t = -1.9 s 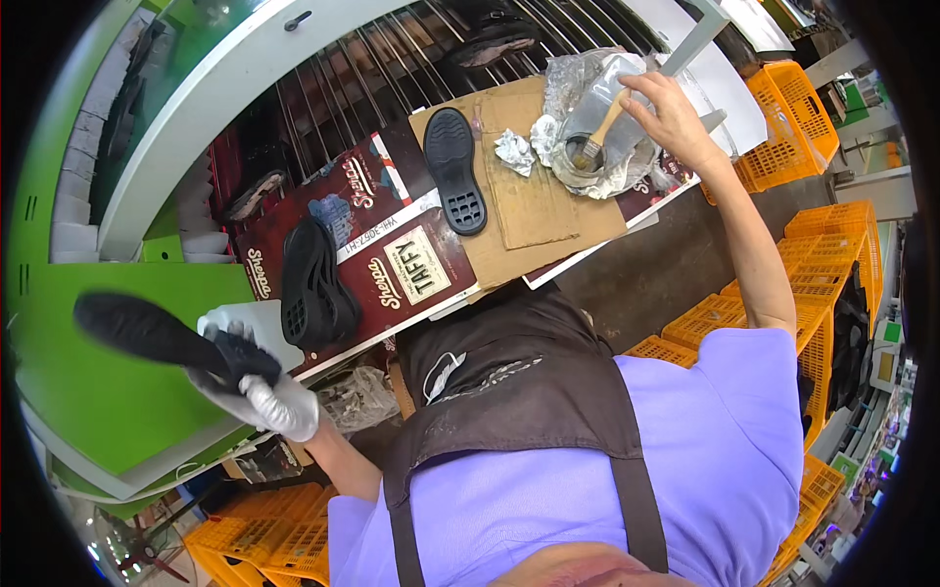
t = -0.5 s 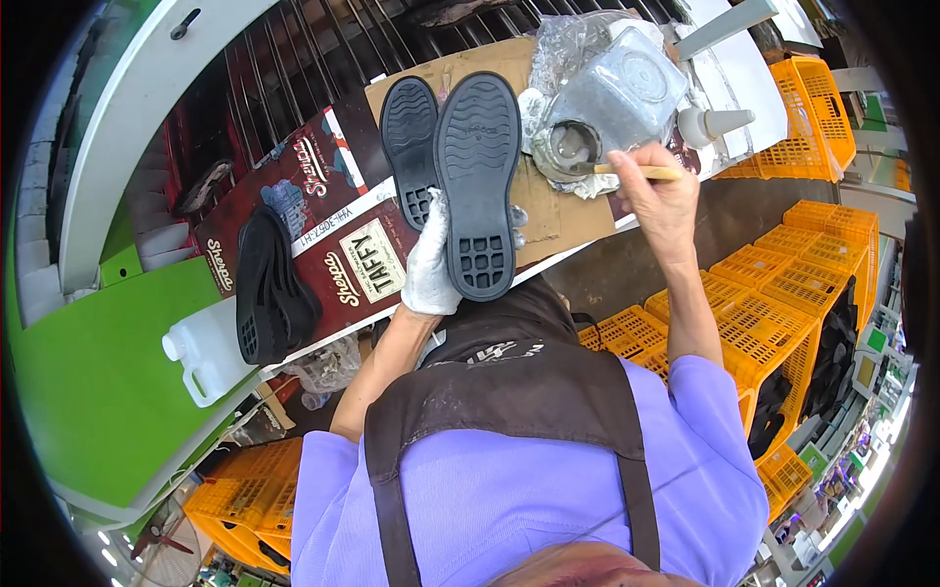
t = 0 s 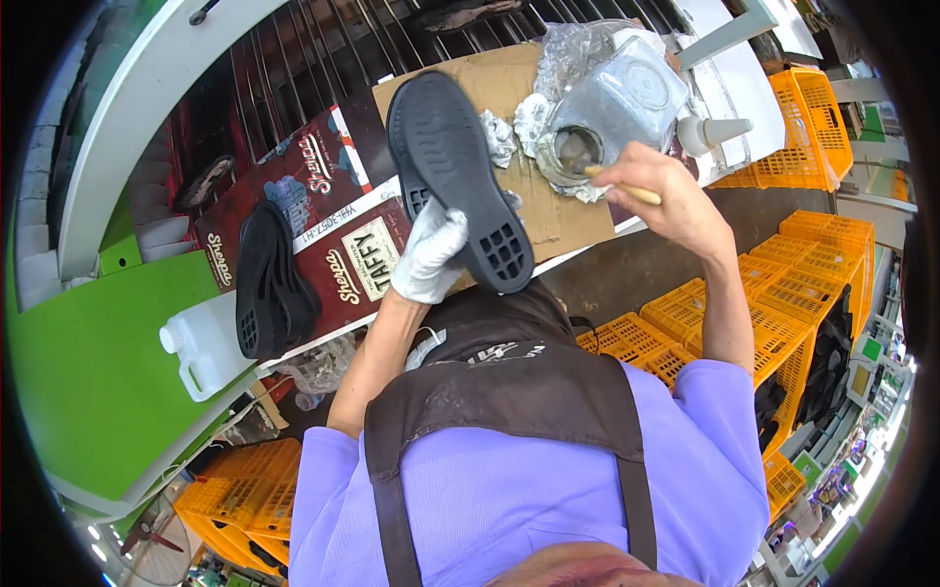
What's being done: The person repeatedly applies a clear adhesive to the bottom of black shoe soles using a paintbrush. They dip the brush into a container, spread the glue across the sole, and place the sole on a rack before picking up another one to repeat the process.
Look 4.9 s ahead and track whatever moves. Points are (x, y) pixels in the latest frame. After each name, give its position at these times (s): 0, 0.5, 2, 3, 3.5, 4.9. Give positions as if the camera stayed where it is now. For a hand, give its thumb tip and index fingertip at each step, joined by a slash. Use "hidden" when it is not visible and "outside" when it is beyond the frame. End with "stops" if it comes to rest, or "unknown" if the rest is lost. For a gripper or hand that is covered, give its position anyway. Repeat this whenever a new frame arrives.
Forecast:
black shoe sole: (460, 179) (385, 178) (419, 210) (442, 207) (432, 198) (466, 208)
wooden-handled paintbrush: (614, 181) (646, 158) (475, 253) (446, 279) (514, 253) (446, 275)
left hand: (466, 221)/(485, 176) (462, 193)/(404, 127) (465, 220)/(418, 149) (496, 238)/(458, 167) (504, 214)/(462, 146) (500, 270)/(497, 262)
right hand: (613, 196)/(608, 183) (663, 168)/(658, 157) (454, 291)/(471, 245) (428, 314)/(446, 271) (526, 299)/(527, 259) (446, 295)/(442, 268)

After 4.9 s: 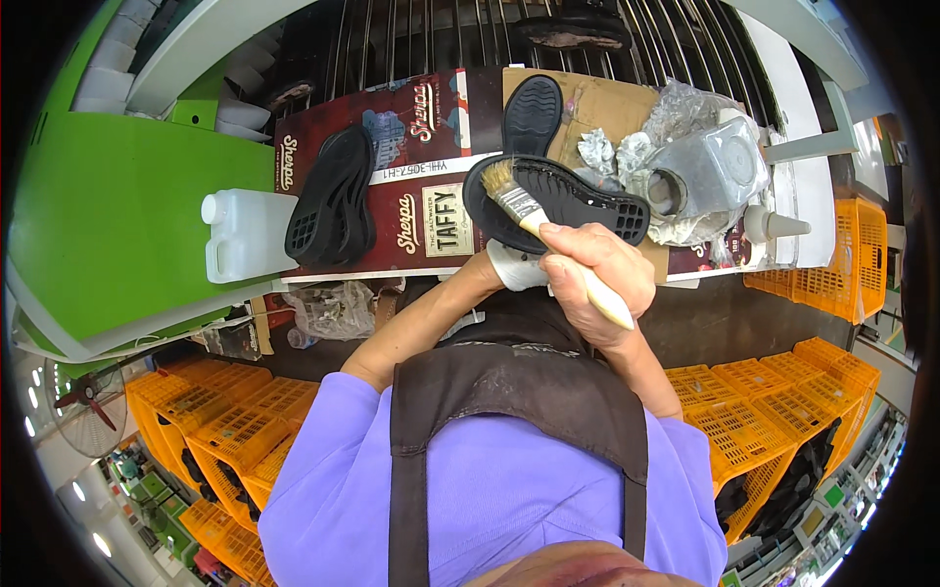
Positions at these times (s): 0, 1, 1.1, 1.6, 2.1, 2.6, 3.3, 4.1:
black shoe sole: (558, 203) (538, 227) (527, 224) (511, 213) (496, 187) (487, 184) (500, 236) (511, 263)
wooden-handled paintbrush: (552, 238) (593, 160) (590, 159) (570, 196) (539, 223) (519, 251) (516, 279) (537, 269)
left hand: (567, 269)/(566, 262) (527, 280)/(545, 252) (508, 254)/(534, 240) (467, 212)/(520, 221) (443, 170)/(497, 167) (440, 158)/(491, 144) (492, 195)/(523, 215) (491, 231)/(526, 234)
right hand: (546, 256)/(551, 230) (590, 163)/(579, 157) (587, 162)/(576, 157) (570, 200)/(558, 193) (535, 232)/(528, 218) (520, 263)/(509, 248) (531, 301)/(513, 276) (560, 286)/(536, 282)

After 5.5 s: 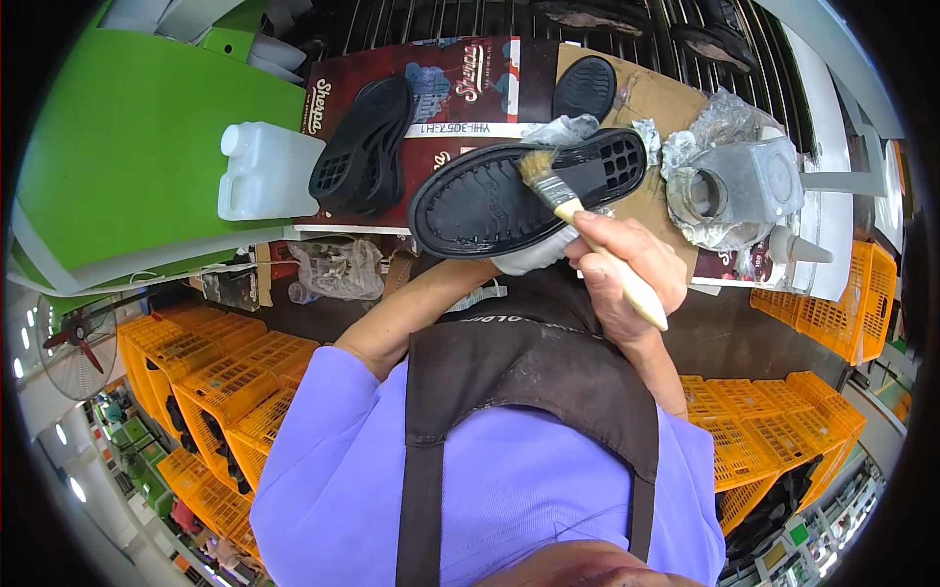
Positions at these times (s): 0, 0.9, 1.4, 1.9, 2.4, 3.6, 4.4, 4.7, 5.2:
black shoe sole: (529, 191) (565, 235) (544, 191) (524, 161) (548, 202) (539, 192) (527, 180) (524, 187) (521, 190)
wooden-handled paintbrush: (586, 230) (591, 182) (597, 160) (573, 222) (571, 259) (584, 248) (569, 215) (605, 174) (623, 152)
left hand: (587, 221)/(580, 155) (581, 297)/(595, 271) (518, 201)/(562, 207) (484, 155)/(525, 146) (515, 171)/(555, 176) (486, 144)/(549, 164) (472, 161)/(522, 169) (481, 171)/(531, 183) (483, 176)/(531, 189)
right hand: (566, 261)/(585, 220) (583, 191)/(577, 181) (588, 153)/(577, 157) (564, 229)/(556, 218) (571, 269)/(559, 262) (598, 275)/(583, 258) (577, 218)/(563, 210) (595, 186)/(594, 165) (617, 157)/(614, 145)

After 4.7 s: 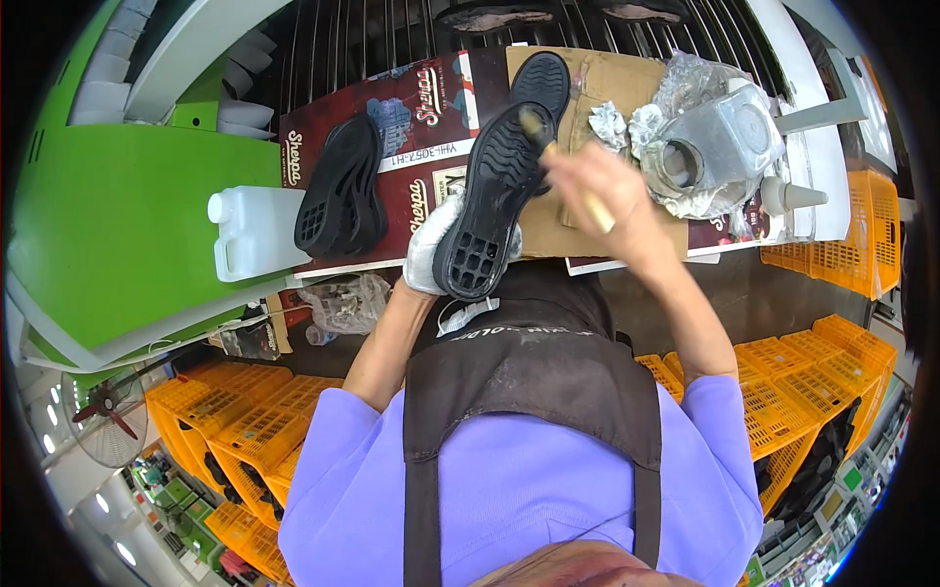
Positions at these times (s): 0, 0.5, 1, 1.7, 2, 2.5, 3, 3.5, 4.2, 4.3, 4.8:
black shoe sole: (493, 200) (490, 204) (493, 182) (566, 123) hidden hidden hidden hidden hidden hidden hidden
wooden-handled paintbrush: (566, 170) (579, 145) (578, 160) (754, 204) (775, 207) (710, 201) (700, 211) (728, 194) (715, 198) (719, 204) (731, 238)
black shoe sole: (335, 183) (335, 183) (335, 183) (335, 183) (335, 183) (335, 183) (339, 168) (371, 137) (542, 156) (548, 151) (521, 146)
left hand: (448, 194)/(499, 194) (451, 198)/(499, 201) (461, 194)/(504, 194) (525, 122)/(589, 127) unknown
right hand: (558, 184)/(552, 164) (574, 151)/(569, 139) (573, 167)/(565, 153) (764, 225)/(755, 209) (794, 223)/(779, 203) (723, 214)/(713, 198) (704, 213)/(695, 201) (723, 186)/(724, 188) (710, 185)/(705, 191) (712, 190)/(709, 196) (741, 231)/(730, 222)

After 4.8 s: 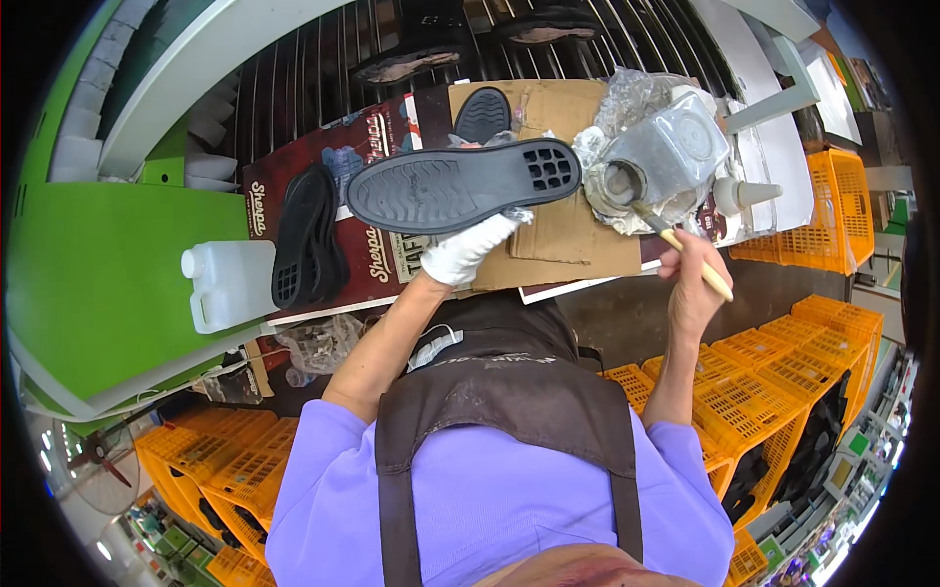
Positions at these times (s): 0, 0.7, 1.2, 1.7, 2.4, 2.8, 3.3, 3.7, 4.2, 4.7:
wooden-handled paintbrush: (679, 248) (607, 232) (557, 248) (529, 262) (539, 251) (561, 202) (547, 216) (525, 251) (518, 272) (503, 278)
black shoe sole: (464, 186) (480, 203) (485, 201) (509, 212) (525, 244) (529, 252) (495, 228) (483, 211) (485, 216) (489, 256)
left hand: (525, 211)/(496, 152) (552, 222)/(529, 158) (539, 236)/(517, 178) (521, 199)/(533, 173) (545, 309)/(558, 279) (521, 321)/(541, 286) (452, 217)/(511, 228) (429, 188)/(485, 182) (445, 181)/(494, 182) (476, 226)/(512, 229)
right hand: (688, 240)/(677, 232) (580, 262)/(604, 213) (529, 286)/(552, 232) (504, 297)/(520, 246) (527, 281)/(525, 247) (552, 212)/(545, 196) (538, 223)/(527, 209) (519, 269)/(509, 247) (521, 296)/(506, 267) (521, 303)/(502, 278)

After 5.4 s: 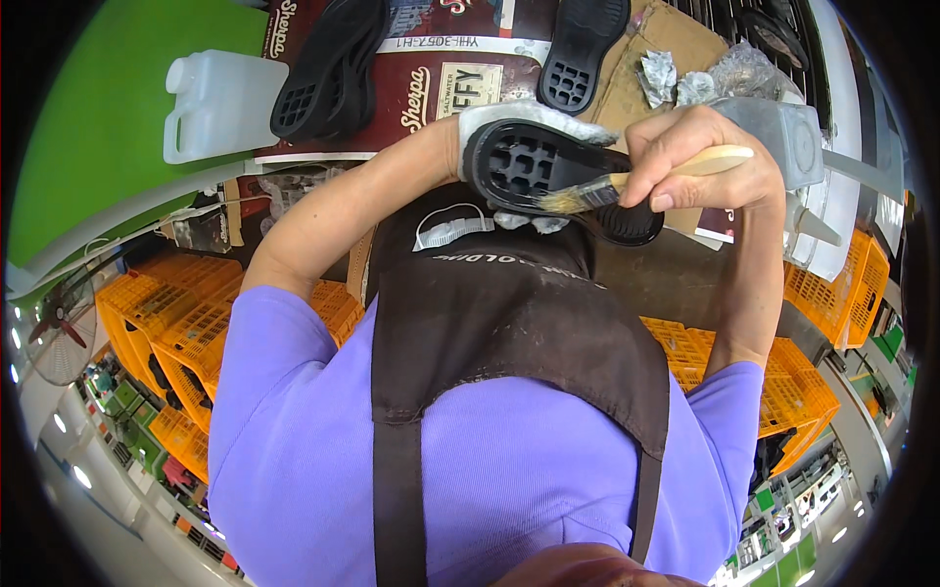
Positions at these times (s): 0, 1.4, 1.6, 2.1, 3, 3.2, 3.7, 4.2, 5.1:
wooden-handled paintbrush: (643, 179) (618, 151) (619, 134) (643, 86) (683, 102) (622, 136) (624, 140) (634, 159) (611, 155)
black shoe sole: (566, 173) (564, 122) (557, 133) (578, 148) (545, 93) (542, 95) (540, 107) (531, 90) (542, 80)
left hand: (578, 128)/(592, 172) (607, 199)/(589, 188) (608, 213)/(634, 178) (559, 208)/(590, 181) (489, 69)/(565, 98) (483, 66)/(555, 89) (492, 76)/(551, 101) (485, 61)/(549, 84) (501, 50)/(561, 47)
right hand: (658, 214)/(632, 197) (592, 188)/(593, 153) (605, 156)/(585, 105) (643, 79)/(613, 81) (672, 115)/(666, 87) (605, 158)/(603, 125) (613, 159)/(608, 133) (622, 160)/(612, 139) (614, 136)/(589, 141)

